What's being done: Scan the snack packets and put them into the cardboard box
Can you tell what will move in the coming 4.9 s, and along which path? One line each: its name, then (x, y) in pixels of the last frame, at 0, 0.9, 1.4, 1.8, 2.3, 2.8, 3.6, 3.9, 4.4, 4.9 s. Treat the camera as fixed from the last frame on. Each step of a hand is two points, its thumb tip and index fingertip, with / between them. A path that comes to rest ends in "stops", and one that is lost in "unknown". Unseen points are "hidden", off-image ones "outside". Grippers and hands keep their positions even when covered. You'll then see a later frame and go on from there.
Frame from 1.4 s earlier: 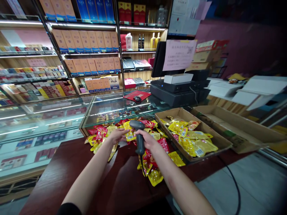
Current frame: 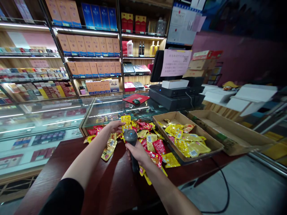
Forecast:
dark gray barcode scanner: (132, 148) (139, 133) (154, 128) (197, 127) (188, 125) (134, 135) (124, 145) (131, 139) (135, 134) (130, 144)
small yellow snack packet: (126, 122) (133, 125) (138, 127) (177, 122) hidden hidden hidden hidden hidden hidden
shiny gold snack packet: hidden hidden hidden hidden hidden (102, 144) (112, 139) (122, 137) (122, 124) (123, 123)
right hand: (126, 145)/(127, 148) (134, 130)/(133, 129) (150, 123)/(148, 122) (189, 122)/(185, 120) (185, 121)/(181, 119) (130, 130)/(127, 129) (119, 140)/(119, 139) (127, 135)/(126, 132) (129, 131)/(128, 130) (123, 140)/(124, 142)

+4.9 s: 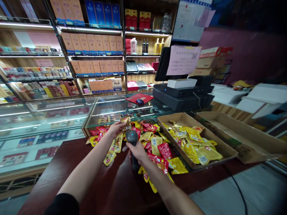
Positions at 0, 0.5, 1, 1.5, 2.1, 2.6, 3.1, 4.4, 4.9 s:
dark gray barcode scanner: (133, 148) (133, 147) (132, 147) (132, 147) (146, 134) (195, 130) (171, 134) (138, 139) (145, 140)
shiny gold snack packet: (126, 124) (126, 124) (126, 125) (126, 124) (134, 130) (182, 129) hidden hidden hidden
pale yellow snack packet: (118, 143) (118, 143) (118, 143) (118, 143) (118, 143) hidden hidden (124, 137) (132, 138)
left hand: (127, 123)/(125, 122) (128, 124)/(125, 123) (127, 125)/(125, 124) (127, 124)/(124, 123) (133, 127)/(132, 128) (176, 122)/(177, 124) (153, 125)/(152, 124) (125, 137)/(126, 135) (132, 138)/(133, 136)
right hand: (126, 143)/(128, 145) (125, 144)/(127, 146) (126, 144)/(126, 147) (125, 144)/(126, 146) (141, 127)/(140, 126) (188, 124)/(187, 123) (166, 129)/(164, 126) (133, 136)/(133, 133) (141, 135)/(140, 132)

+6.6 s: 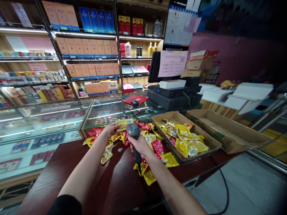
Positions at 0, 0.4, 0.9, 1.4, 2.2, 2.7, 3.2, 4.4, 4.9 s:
dark gray barcode scanner: (135, 141) (136, 141) (137, 139) (150, 131) (189, 138) (149, 145) (116, 152) (137, 140) (133, 143)
pale yellow snack packet: (124, 124) (125, 124) (125, 125) (132, 126) hidden hidden hidden hidden hidden
pale yellow snack packet: (106, 156) (106, 156) (106, 156) (106, 156) (106, 156) (106, 156) (104, 152) (125, 133) (119, 130)
left hand: (122, 125)/(120, 125) (122, 125)/(120, 124) (122, 125)/(120, 125) (129, 127)/(127, 127) (160, 124)/(158, 123) (110, 136)/(109, 134) (105, 150)/(104, 151) (120, 136)/(121, 134) (118, 129)/(117, 128)
right hand: (128, 138)/(130, 142) (129, 138)/(130, 142) (130, 137)/(130, 138) (146, 127)/(144, 126) (184, 131)/(182, 129) unknown

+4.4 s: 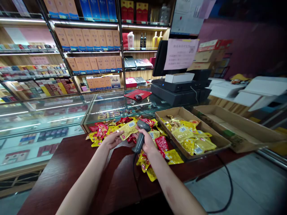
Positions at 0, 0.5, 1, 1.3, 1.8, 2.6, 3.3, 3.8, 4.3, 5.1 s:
dark gray barcode scanner: (141, 136) (137, 139) (135, 143) (135, 142) (136, 143) (137, 138) (171, 129) (192, 124) (137, 129) (127, 136)
pale yellow snack packet: (128, 129) (123, 126) (122, 125) (122, 125) (122, 125) (120, 127) (160, 121) hidden hidden hidden
left hand: (123, 132)/(124, 130) (121, 125)/(120, 124) (121, 124)/(120, 123) (121, 124)/(119, 123) (121, 125)/(119, 123) (120, 125)/(118, 123) (150, 122)/(148, 119) (164, 119)/(162, 116) (113, 128)/(113, 123) (118, 131)/(120, 132)
right hand: (139, 130)/(138, 128) (129, 136)/(130, 135) (128, 139)/(129, 142) (127, 139)/(129, 142) (128, 140)/(129, 143) (130, 136)/(130, 134) unknown

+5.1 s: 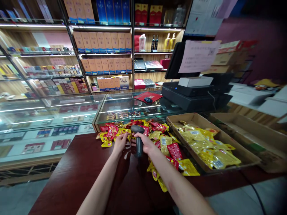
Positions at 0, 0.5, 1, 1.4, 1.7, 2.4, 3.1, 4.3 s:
dark gray barcode scanner: (139, 140) (148, 143) (148, 145) (141, 154) (139, 157) (140, 156) (140, 155) (199, 125)
small yellow snack packet: (125, 135) (137, 136) (135, 134) (131, 127) (131, 128) (131, 126) (131, 127) (178, 122)
left hand: (128, 134)/(130, 135) (135, 136)/(131, 134) (135, 134)/(133, 134) (132, 128)/(130, 128) (132, 128)/(129, 127) (131, 126)/(128, 126) (132, 127)/(130, 126) (175, 117)/(176, 119)
right hand: (134, 136)/(134, 134) (145, 138)/(144, 136) (144, 141)/(143, 139) (133, 150)/(134, 151) (131, 153)/(133, 156) (132, 152)/(134, 156) (132, 152)/(135, 156) (194, 118)/(190, 117)

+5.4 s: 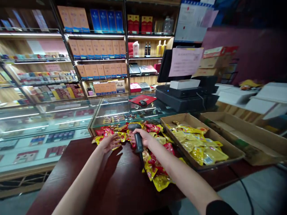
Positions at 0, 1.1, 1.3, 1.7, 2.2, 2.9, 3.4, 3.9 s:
dark gray barcode scanner: hidden (132, 144) (140, 144) (146, 146) (145, 144) (148, 146) (138, 153) (136, 154)
small yellow snack packet: (116, 145) (120, 139) (128, 142) (133, 145) (131, 138) (133, 129) (131, 126) (130, 126)
left hand: (117, 134)/(118, 134) (119, 139)/(122, 139) (126, 142)/(129, 142) (134, 144)/(135, 142) (132, 138)/(129, 135) (135, 128)/(134, 128) (133, 125)/(132, 124) (132, 126)/(131, 125)

